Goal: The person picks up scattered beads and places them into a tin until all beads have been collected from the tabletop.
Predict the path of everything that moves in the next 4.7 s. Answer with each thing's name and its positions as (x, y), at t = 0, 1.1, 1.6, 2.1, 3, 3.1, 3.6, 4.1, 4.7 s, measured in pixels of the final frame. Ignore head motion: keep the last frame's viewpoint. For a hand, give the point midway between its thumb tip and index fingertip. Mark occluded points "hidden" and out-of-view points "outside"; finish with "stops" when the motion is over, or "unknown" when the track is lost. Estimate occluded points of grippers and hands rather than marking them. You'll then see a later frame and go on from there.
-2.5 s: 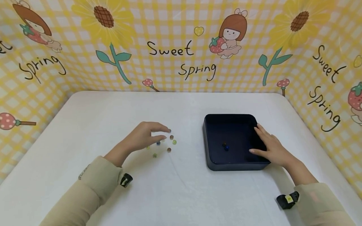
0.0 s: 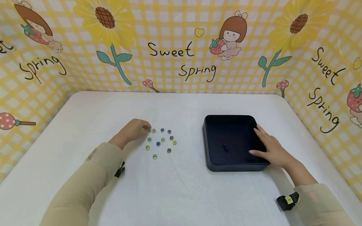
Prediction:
pale green glass bead: (149, 131) (148, 126) (152, 124) (159, 126) (182, 127) (185, 127) (199, 130) (215, 136) (229, 140)
left hand: (144, 130) (143, 126) (146, 125) (153, 127) (176, 127) (179, 127) (192, 130) (209, 136) (222, 140)

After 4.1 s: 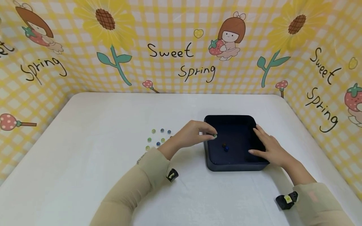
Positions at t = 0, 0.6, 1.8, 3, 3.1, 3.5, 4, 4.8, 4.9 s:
pale green glass bead: (215, 136) (228, 140) (231, 144) (230, 152) stops
left hand: (208, 136) (222, 140) (226, 144) (227, 140) (226, 140) (223, 140) (219, 142) (197, 142) (193, 141)

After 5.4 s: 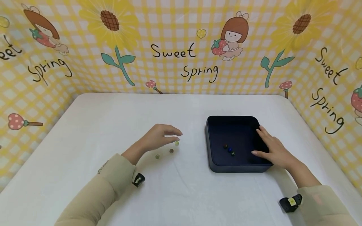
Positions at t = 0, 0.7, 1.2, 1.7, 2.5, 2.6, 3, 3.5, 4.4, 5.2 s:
yellow-green glass bead: hidden hidden hidden (151, 148) (151, 146) (152, 144) (164, 144) (183, 143) (215, 142) (229, 140)
left hand: (175, 138) (157, 140) (149, 145) (147, 146) (146, 145) (148, 144) (160, 144) (178, 143) (209, 141) (223, 140)

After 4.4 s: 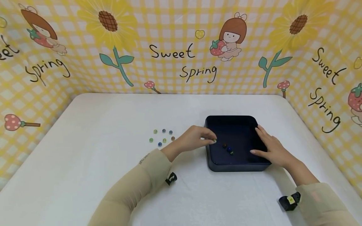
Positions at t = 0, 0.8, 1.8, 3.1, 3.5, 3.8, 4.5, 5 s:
yellow-green glass bead: (214, 141) (228, 139) (230, 144) (229, 147) stops
left hand: (208, 141) (222, 139) (226, 145) (211, 137) (203, 141) (190, 137) (167, 145) (156, 151)

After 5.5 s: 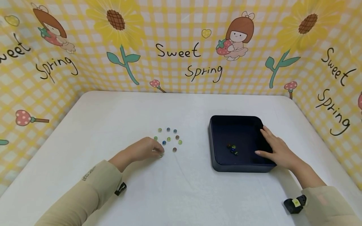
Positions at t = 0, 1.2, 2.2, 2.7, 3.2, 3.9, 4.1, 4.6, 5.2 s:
clear green glass bead: (161, 155) (172, 149) (212, 144) (232, 145) (241, 147) (238, 149) stops
left hand: (156, 155) (166, 149) (206, 144) (225, 145) (234, 145) (233, 148) (232, 148) (235, 142) (227, 143)

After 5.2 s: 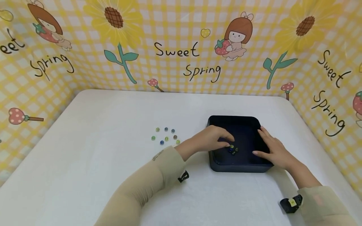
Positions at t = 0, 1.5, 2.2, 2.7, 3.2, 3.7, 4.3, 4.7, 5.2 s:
light green glass bead: (153, 138) (153, 138) (153, 138) (154, 137) (154, 136) (158, 132) (182, 130) (200, 129) (218, 134)
left hand: (225, 144) (163, 133) (149, 136) (149, 137) (149, 136) (154, 132) (177, 131) (194, 130) (212, 133)

